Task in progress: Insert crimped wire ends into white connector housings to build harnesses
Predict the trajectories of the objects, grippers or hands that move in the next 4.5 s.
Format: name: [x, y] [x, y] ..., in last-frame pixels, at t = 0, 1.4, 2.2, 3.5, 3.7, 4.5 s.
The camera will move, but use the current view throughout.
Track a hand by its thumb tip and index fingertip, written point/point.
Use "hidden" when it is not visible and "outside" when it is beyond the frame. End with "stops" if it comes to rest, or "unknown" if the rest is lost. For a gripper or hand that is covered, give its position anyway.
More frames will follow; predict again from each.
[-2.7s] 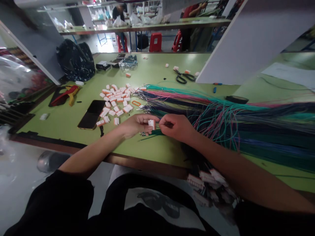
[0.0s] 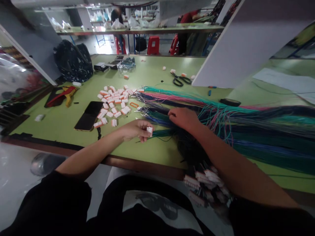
white connector housing: [150, 130] [150, 125] [151, 125] [148, 127] [147, 127] [147, 123]
dark crimped wire: hidden hidden hidden [167, 111] [167, 110] [154, 123]
left hand: [153, 136]/[152, 131] [152, 133]/[151, 125] [156, 131]/[152, 124] [152, 133]/[149, 127] [152, 132]/[149, 127] [152, 129]/[148, 123]
right hand: [171, 115]/[169, 116] [161, 128]/[161, 132] [159, 127]/[158, 130] [169, 113]/[168, 114] [171, 110]/[170, 112] [159, 121]/[157, 123]

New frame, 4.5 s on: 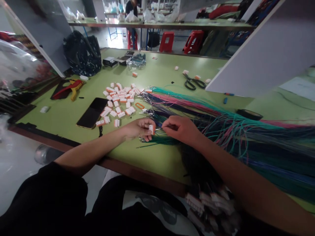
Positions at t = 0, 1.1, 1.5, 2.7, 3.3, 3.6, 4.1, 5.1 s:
gray crimped wire: hidden hidden hidden hidden [160, 120] [160, 126] [158, 128] [158, 129]

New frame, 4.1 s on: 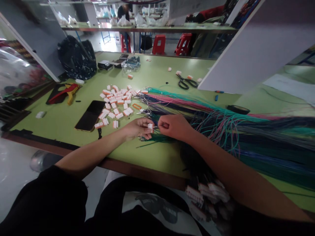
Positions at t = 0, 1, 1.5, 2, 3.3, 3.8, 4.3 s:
black crimped wire: hidden hidden [177, 109] [199, 103] [159, 126] [158, 126] [156, 127]
right hand: [162, 126]/[161, 129] [157, 129]/[157, 132] [178, 109]/[179, 109] [203, 100]/[204, 103] [162, 125]/[161, 128] [162, 125]/[161, 128] [161, 126]/[160, 130]

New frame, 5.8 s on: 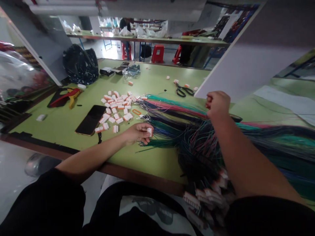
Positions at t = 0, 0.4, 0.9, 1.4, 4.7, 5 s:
pink crimped wire: [206, 104] [158, 118] [156, 124] [155, 129] hidden hidden
right hand: [202, 94]/[198, 97] [163, 121]/[158, 121] [159, 125]/[155, 125] [159, 129]/[159, 132] unknown

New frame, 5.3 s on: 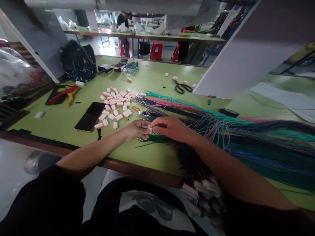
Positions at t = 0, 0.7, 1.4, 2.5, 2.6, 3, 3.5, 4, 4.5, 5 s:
white connector housing: [150, 129] [149, 128] [150, 128] [151, 120] [157, 113] [173, 104] [205, 107] [191, 103] [187, 103] [194, 105]
black tape roll: [229, 113] [229, 113] [229, 113] [229, 113] [229, 113] [229, 113] [229, 113] [227, 112] [200, 110] [190, 118]
left hand: [155, 133]/[153, 128] [155, 133]/[152, 129] [155, 133]/[152, 128] [152, 123]/[152, 117] [156, 115]/[154, 110] [181, 111]/[182, 117] [192, 117]/[193, 116] [186, 113]/[181, 116] [182, 114]/[179, 116] [183, 120]/[184, 117]
right hand: [153, 128]/[151, 129] [161, 126]/[160, 129] [158, 127]/[157, 130] [162, 129]/[167, 135] [166, 125]/[167, 130] [174, 127]/[172, 129] [196, 108]/[195, 112] [227, 108]/[225, 106] [205, 109]/[199, 113] [193, 119]/[187, 122]

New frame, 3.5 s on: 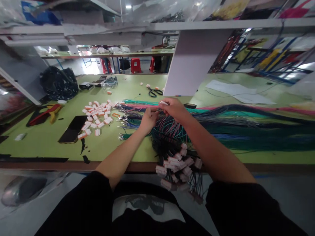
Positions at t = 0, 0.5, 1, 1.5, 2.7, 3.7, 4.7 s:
white connector housing: [163, 103] [155, 102] [153, 103] [157, 103] [161, 107] [172, 107] [176, 107]
black tape roll: [190, 106] [187, 106] [165, 107] [158, 114] [148, 110] [161, 120] [157, 117]
left hand: [158, 112]/[158, 111] [153, 110]/[150, 113] [151, 111]/[149, 113] [153, 116]/[152, 114] [161, 114]/[155, 115] [170, 128]/[162, 119] [166, 125]/[161, 116]
right hand: [157, 105]/[158, 108] [186, 102]/[185, 101] [168, 105]/[165, 109] [159, 114]/[157, 117] [156, 111]/[155, 110] [164, 109]/[166, 114] [163, 111]/[163, 113]

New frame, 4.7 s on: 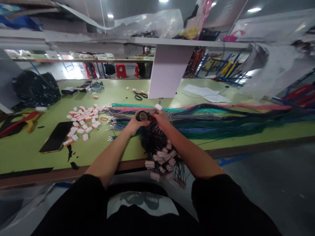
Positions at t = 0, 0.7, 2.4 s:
white connector housing: [158, 107] [153, 106] [127, 103]
left hand: [151, 123]/[147, 116] [146, 116]/[142, 115] [135, 115]/[137, 113]
right hand: [148, 111]/[149, 113] [146, 115]/[146, 118] [153, 101]/[151, 102]

